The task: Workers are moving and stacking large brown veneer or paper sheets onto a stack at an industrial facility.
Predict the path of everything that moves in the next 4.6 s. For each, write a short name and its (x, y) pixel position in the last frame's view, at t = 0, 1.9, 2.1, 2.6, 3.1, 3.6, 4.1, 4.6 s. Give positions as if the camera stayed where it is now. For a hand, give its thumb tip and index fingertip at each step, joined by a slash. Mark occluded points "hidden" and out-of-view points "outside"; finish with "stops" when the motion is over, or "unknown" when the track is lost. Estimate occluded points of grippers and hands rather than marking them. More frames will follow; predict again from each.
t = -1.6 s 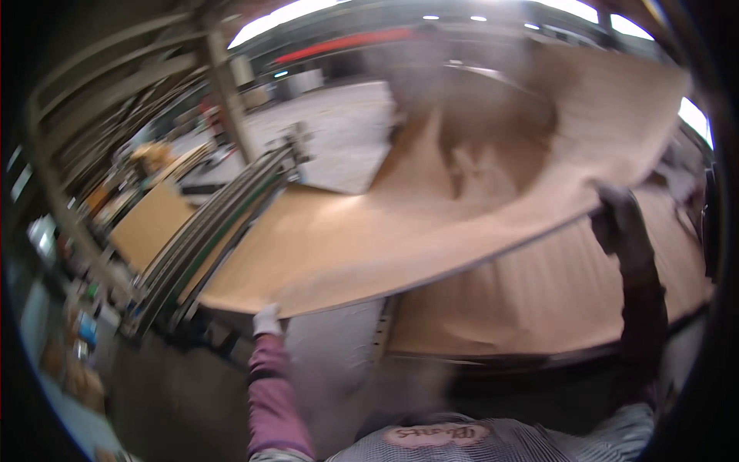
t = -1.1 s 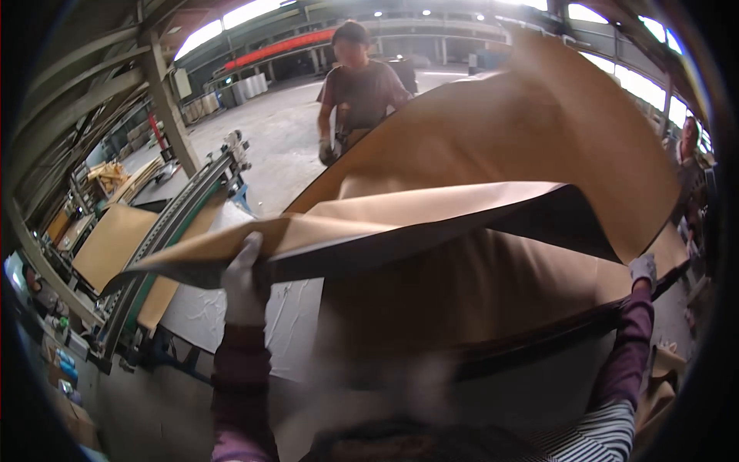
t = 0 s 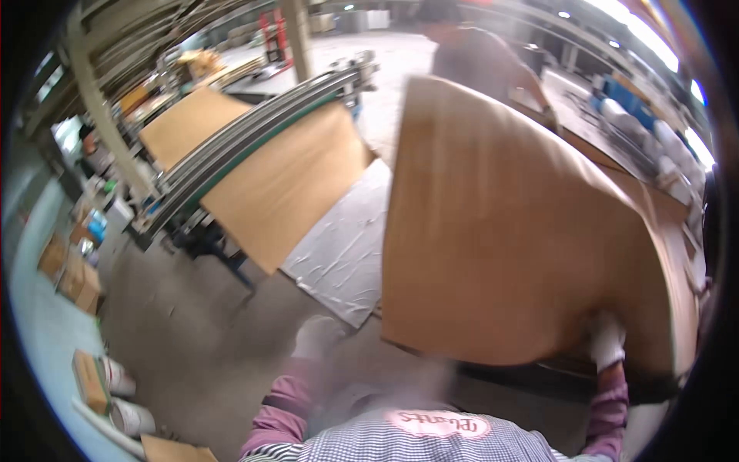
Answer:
large brown sheet: (531, 225) (579, 277) stops
large brown sheet: (289, 185) (376, 200) (430, 172) (486, 203) (460, 195) (488, 209) (478, 194) (492, 177)
left hand: (324, 324)/(325, 328) (300, 251)/(310, 257) (350, 199)/(373, 198) (480, 335)/(480, 334) (391, 291)/(401, 290) (414, 243)/(438, 260) (300, 193)/(325, 197) (294, 211)/(304, 206)
right hand: (586, 332)/(589, 319) (453, 203)/(456, 173) (436, 336)/(443, 302) (515, 365)/(522, 343) (597, 353)/(590, 340) (558, 282)/(544, 282) (679, 261)/(667, 270) unknown

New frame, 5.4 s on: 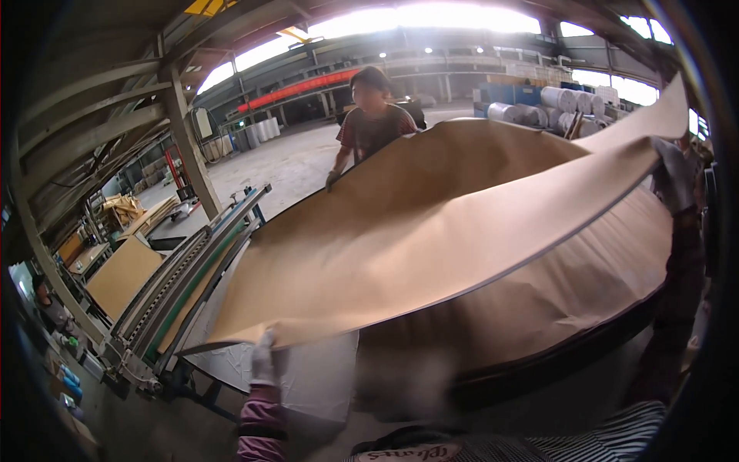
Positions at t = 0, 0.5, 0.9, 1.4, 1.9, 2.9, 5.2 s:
large brown sheet: (439, 225) (507, 206) (416, 296) (355, 299) (379, 306) stops
large brown sheet: hidden (227, 323) (227, 323) (227, 323) (227, 323) (261, 323) (338, 280)
left hand: (271, 330)/(281, 324) (527, 280)/(517, 271) (251, 400)/(273, 388) (242, 386)/(262, 383) (254, 412)/(252, 424) (192, 364)/(205, 367) (329, 345)/(344, 351)
right hand: (665, 151)/(660, 148) (510, 286)/(503, 223) (484, 379)/(471, 370) (486, 362)/(480, 354) (335, 397)/(326, 375) (259, 329)/(265, 325) (496, 347)/(496, 337)

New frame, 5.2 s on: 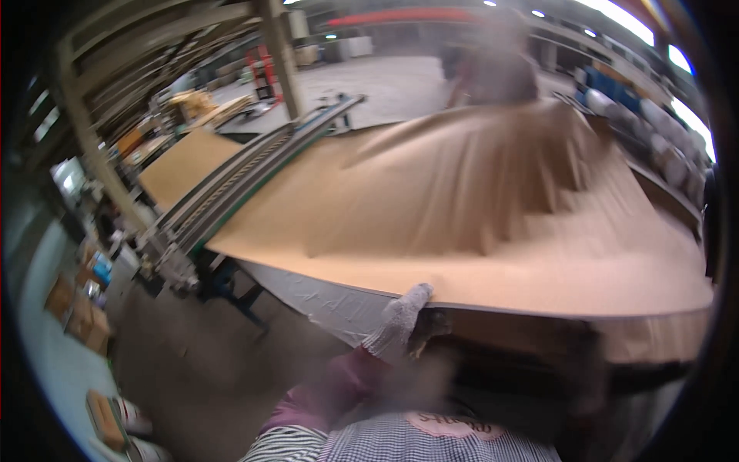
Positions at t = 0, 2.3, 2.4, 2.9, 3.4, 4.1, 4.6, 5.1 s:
large brown sheet: (450, 214) (630, 236) (680, 240) (544, 224) (418, 220) stops
large brown sheet: hidden (318, 213) (318, 213) (318, 213) (318, 213) (299, 215) (325, 212) (426, 211)
left hand: (434, 290)/(447, 300) (597, 251)/(593, 242) (628, 272)/(627, 244) (405, 353)/(404, 336) (304, 330)/(291, 335) (288, 294)/(291, 296) (286, 266)/(303, 265) (361, 270)/(380, 273)
right hand: (583, 346)/(584, 334) (650, 289)/(686, 207) (639, 231)/(661, 152) (472, 312)/(465, 296) (361, 346)/(371, 325) (385, 304)/(392, 311) (386, 220)/(397, 189) (455, 361)/(459, 330)

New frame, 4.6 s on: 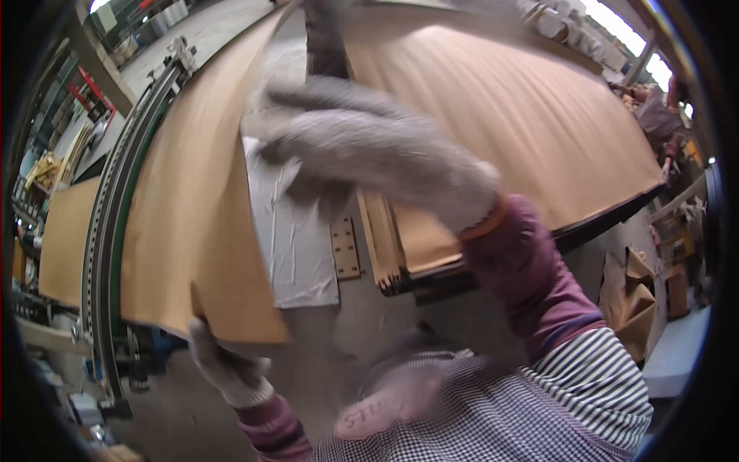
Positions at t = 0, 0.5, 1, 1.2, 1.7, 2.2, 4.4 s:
large brown sheet: (196, 208) (443, 107) (514, 158) (433, 183) (364, 168) (431, 107) (570, 116)
left hand: (195, 313)/(213, 297) (310, 265)/(339, 250) (457, 275)/(466, 274) (372, 272)/(389, 262) (472, 227)/(479, 229) (231, 289)/(232, 279) (449, 140)/(461, 138)
right hand: (315, 162)/(296, 108) (464, 286)/(441, 251) (538, 239)/(530, 248) (574, 223)/(563, 227) (531, 241)/(500, 254) (577, 151)/(568, 162) (645, 185)/(663, 152)

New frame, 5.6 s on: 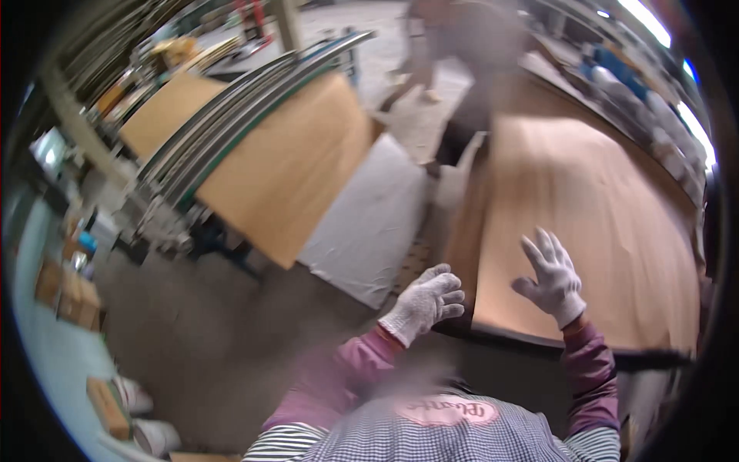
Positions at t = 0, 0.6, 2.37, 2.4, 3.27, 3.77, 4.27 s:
large brown sheet: (289, 162) (276, 199) (520, 152) (538, 176) (602, 217) (568, 191) (508, 167)
left hand: (432, 277)/(437, 268) (264, 252)/(254, 258) (577, 275)/(572, 269) (583, 283)/(577, 281) (562, 334)/(565, 336) (533, 267)/(539, 284) (336, 228)/(333, 233)
right hand: (534, 281)/(539, 245) (391, 339)/(395, 327) (590, 311)/(600, 296) (586, 323)/(594, 301) (653, 313)/(645, 309) (573, 324)/(566, 323) (627, 265)/(620, 264)

